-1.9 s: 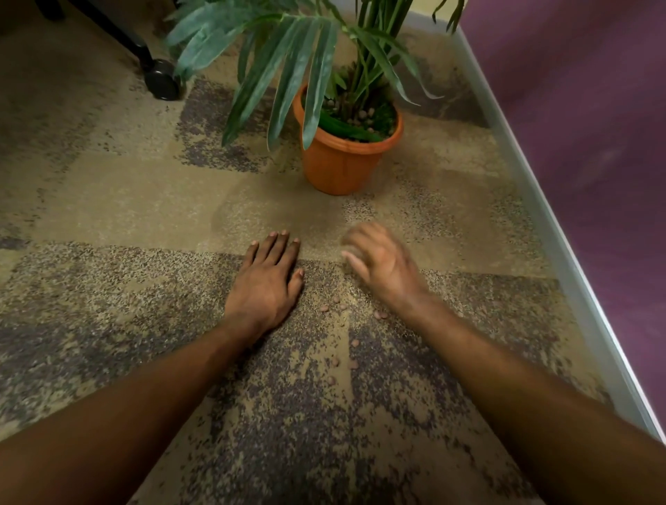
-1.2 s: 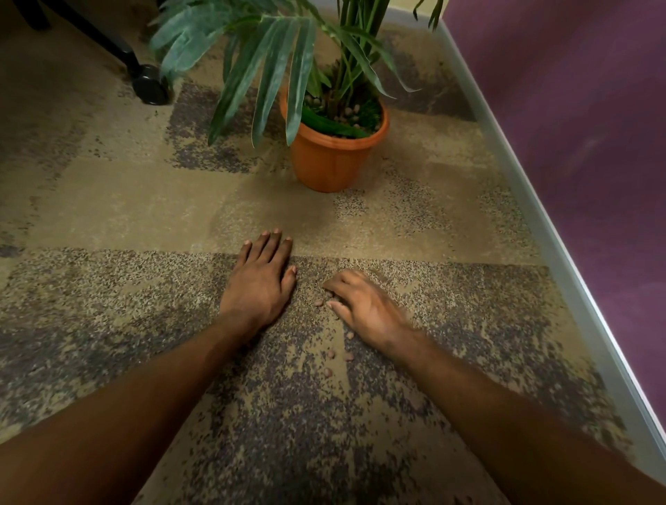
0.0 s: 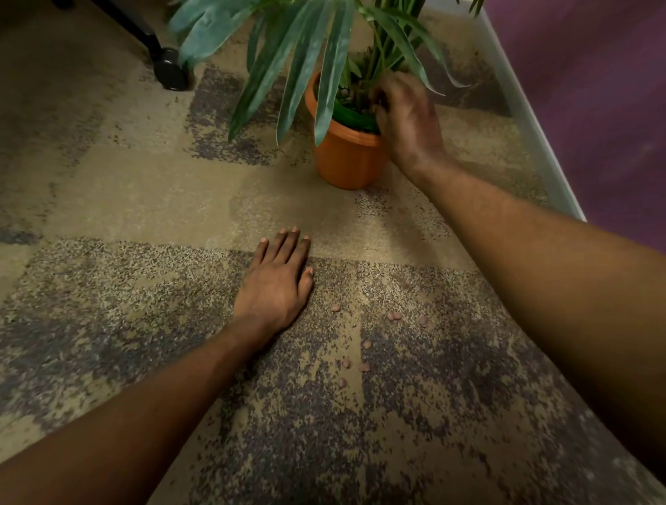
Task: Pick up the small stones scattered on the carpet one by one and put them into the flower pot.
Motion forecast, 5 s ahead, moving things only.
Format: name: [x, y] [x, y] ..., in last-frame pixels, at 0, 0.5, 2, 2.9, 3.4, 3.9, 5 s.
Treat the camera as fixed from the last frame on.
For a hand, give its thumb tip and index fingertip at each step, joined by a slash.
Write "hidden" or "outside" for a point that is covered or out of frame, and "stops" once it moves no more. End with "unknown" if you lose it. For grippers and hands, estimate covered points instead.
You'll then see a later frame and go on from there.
small brown stone: hidden [423, 321] [417, 281] [380, 102] hidden hidden hidden
right hand: [382, 103]/[377, 89] [389, 131]/[390, 113] [409, 285]/[407, 266] [392, 102]/[384, 96] [391, 95]/[378, 86] [380, 191]/[386, 166] [401, 322]/[386, 309]

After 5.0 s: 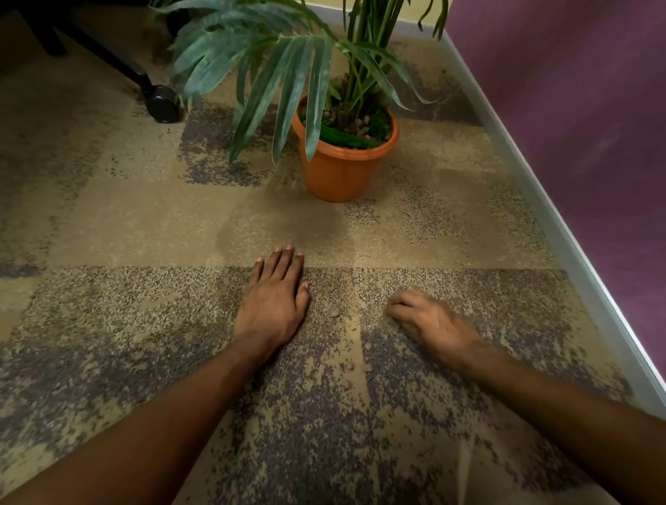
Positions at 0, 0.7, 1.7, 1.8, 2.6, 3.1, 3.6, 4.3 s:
small reddish stone: [391, 314] [365, 123] hidden hidden hidden hidden hidden hidden
small reddish stone: [335, 313] [335, 313] [335, 313] [335, 313] [335, 313] [330, 317] [349, 149] hidden
right hand: [398, 321]/[383, 310] [374, 121]/[370, 103] [372, 213]/[366, 198] [367, 248]/[362, 230] [355, 327]/[349, 319] [330, 321]/[324, 315] [357, 154]/[353, 144] [364, 125]/[354, 119]

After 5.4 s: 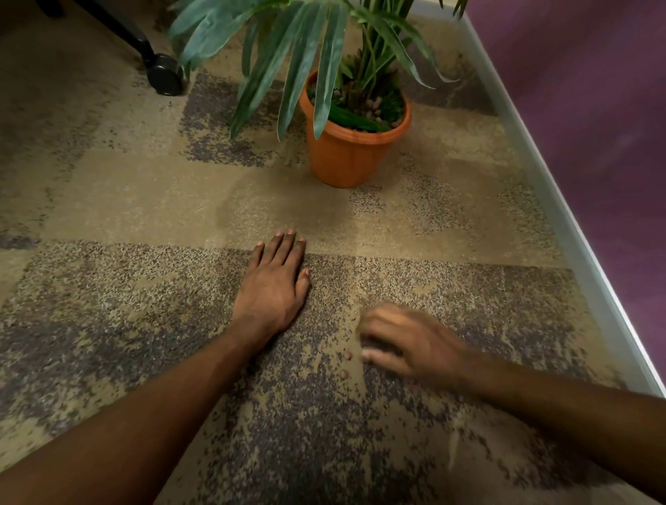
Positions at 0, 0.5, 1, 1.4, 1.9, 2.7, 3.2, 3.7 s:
small brown stone: [344, 374] [344, 374] [340, 372] [350, 363] [386, 175] hidden hidden hidden
right hand: [362, 348]/[358, 331] [354, 353]/[346, 345] [347, 384]/[338, 381] [356, 366]/[348, 367] [395, 168]/[390, 162] [393, 104]/[381, 98] [397, 116]/[394, 101] [387, 138]/[389, 129]

